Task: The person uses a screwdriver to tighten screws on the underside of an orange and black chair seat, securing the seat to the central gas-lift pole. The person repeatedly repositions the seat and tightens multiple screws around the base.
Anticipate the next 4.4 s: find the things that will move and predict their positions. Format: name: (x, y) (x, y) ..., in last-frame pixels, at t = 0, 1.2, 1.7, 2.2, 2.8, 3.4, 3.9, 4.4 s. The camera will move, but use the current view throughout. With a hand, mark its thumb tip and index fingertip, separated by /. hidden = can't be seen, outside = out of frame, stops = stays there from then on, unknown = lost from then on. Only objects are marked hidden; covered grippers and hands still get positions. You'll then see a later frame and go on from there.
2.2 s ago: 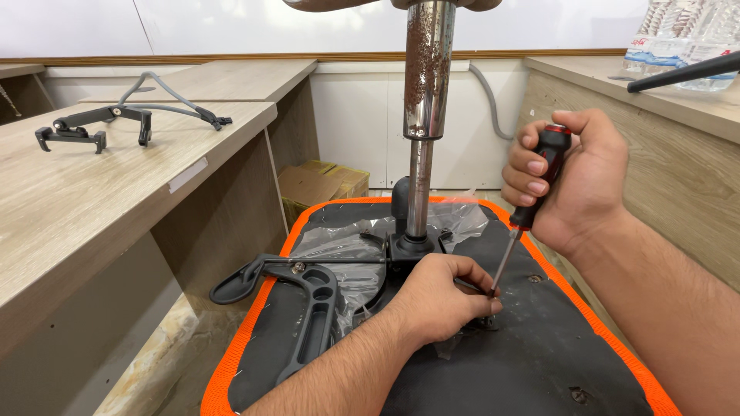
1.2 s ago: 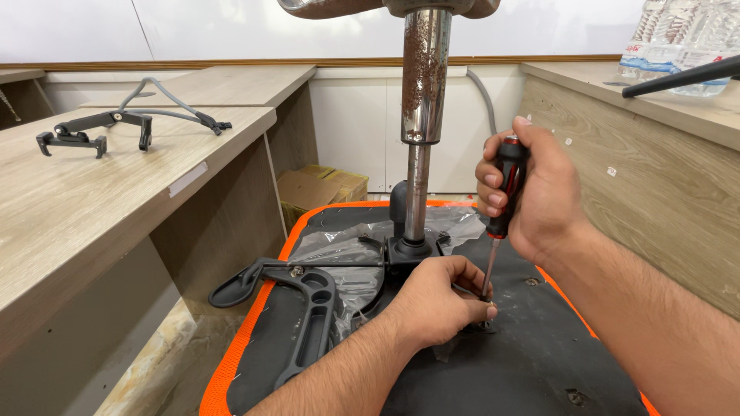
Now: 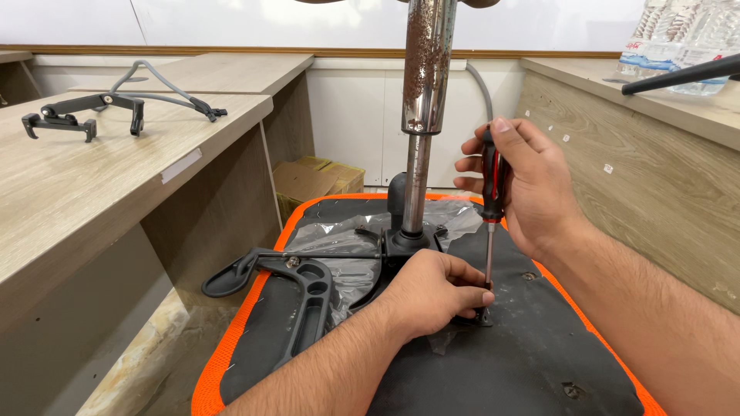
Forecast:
right hand: (504, 122)/(485, 139) (496, 119)/(487, 131) (483, 116)/(471, 146) (484, 120)/(469, 147) (490, 118)/(477, 145) (508, 108)/(474, 142) (505, 110)/(476, 142) (499, 111)/(479, 134)

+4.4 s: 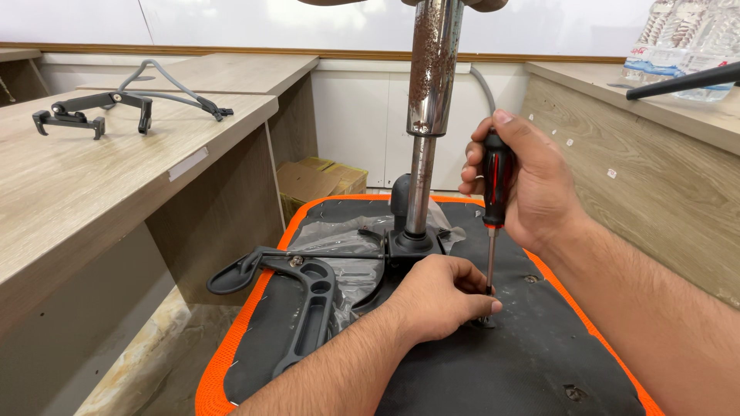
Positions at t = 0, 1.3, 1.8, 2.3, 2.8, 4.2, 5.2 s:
right hand: (505, 113)/(484, 136) (523, 108)/(490, 148) (515, 114)/(490, 150) (524, 116)/(494, 156) (501, 119)/(487, 147) (485, 131)/(487, 137) (501, 126)/(496, 135)

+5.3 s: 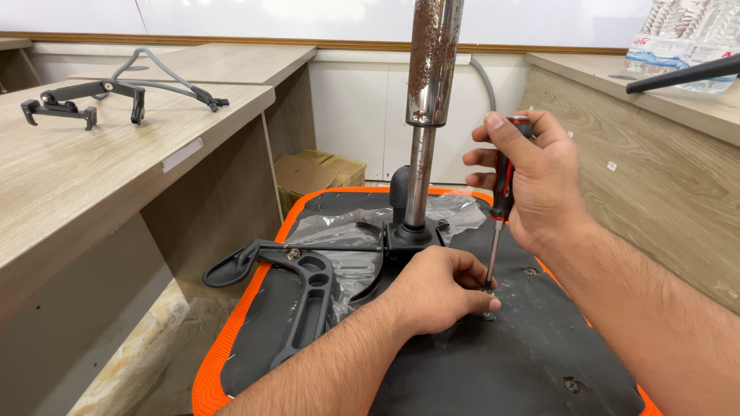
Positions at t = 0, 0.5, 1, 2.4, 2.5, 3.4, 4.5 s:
black and red screwdriver: (503, 201) (499, 201) (497, 201) (495, 203) stops
right hand: (498, 121)/(502, 126) (496, 117)/(494, 124) (513, 108)/(487, 128) (524, 105)/(476, 112) (493, 117)/(478, 129) (477, 127)/(492, 128) (504, 120)/(478, 127)

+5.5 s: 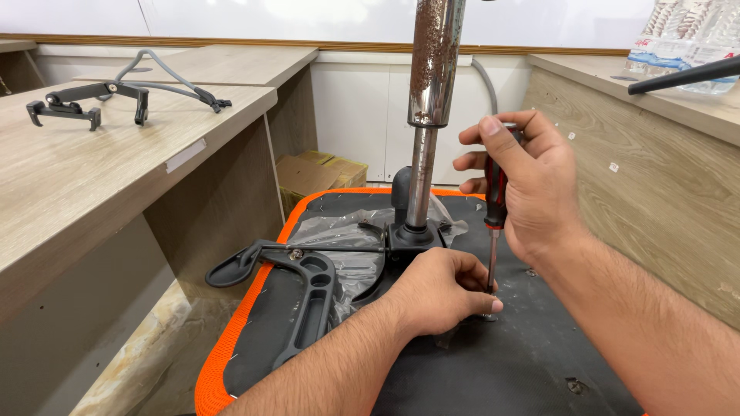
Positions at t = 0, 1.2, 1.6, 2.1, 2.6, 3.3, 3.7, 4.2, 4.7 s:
black and red screwdriver: (496, 208) (499, 207) (507, 207) (489, 193) (485, 198) (485, 199) (485, 199) (507, 203) (496, 209)
left hand: (498, 309)/(488, 294) (499, 309)/(487, 292) (494, 314)/(483, 291) (487, 320)/(479, 298) (487, 320)/(481, 293) (486, 320)/(482, 297) (486, 318)/(483, 296) (496, 317)/(480, 299) (501, 298)/(485, 293)
right hand: (495, 123)/(491, 127) (527, 114)/(481, 119) (540, 123)/(503, 139) (474, 191)/(478, 183) (469, 207)/(478, 187) (468, 212)/(483, 187) (466, 212)/(483, 190) (477, 207)/(488, 198) (500, 190)/(487, 198)

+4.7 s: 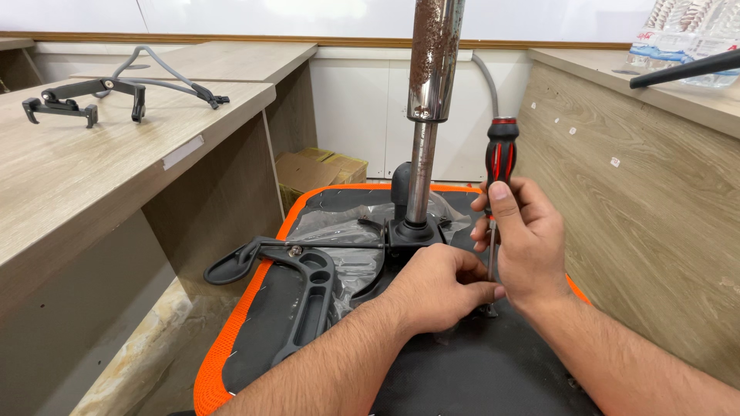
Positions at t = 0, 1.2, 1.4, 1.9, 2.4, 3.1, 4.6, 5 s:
black and red screwdriver: (495, 206) (501, 196) (489, 205) (490, 192) (495, 189) (511, 201) (505, 202) (501, 203)
left hand: (501, 295)/(485, 291) (495, 294)/(487, 287) (497, 294)/(491, 288) (495, 294)/(487, 286) (499, 300)/(487, 291) (495, 309)/(486, 289) stops
right hand: (499, 187)/(486, 195) (481, 190)/(495, 186) (496, 187)/(485, 179) (472, 194)/(486, 187) (482, 188)/(490, 183) (484, 188)/(498, 186) (480, 184)/(495, 184) (489, 175)/(492, 172)

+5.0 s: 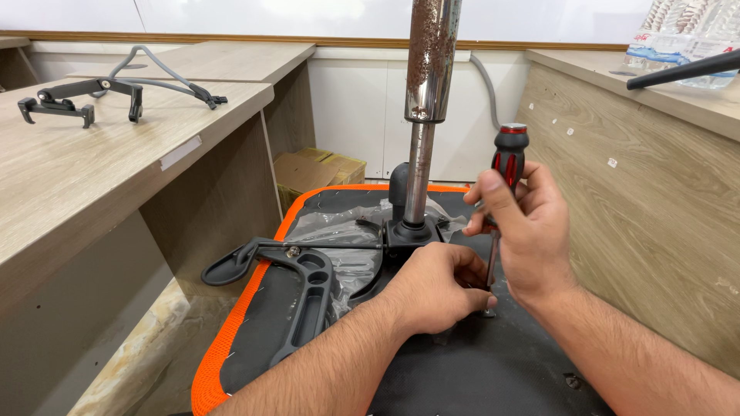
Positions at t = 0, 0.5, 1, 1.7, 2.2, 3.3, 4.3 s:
black and red screwdriver: (501, 203) (487, 209) (497, 210) stops
right hand: (489, 175)/(492, 172) (488, 165)/(482, 165) (499, 153)/(492, 163) (491, 153)/(503, 149) (519, 138)/(484, 140) (513, 136)/(478, 139) (494, 136)/(489, 143)

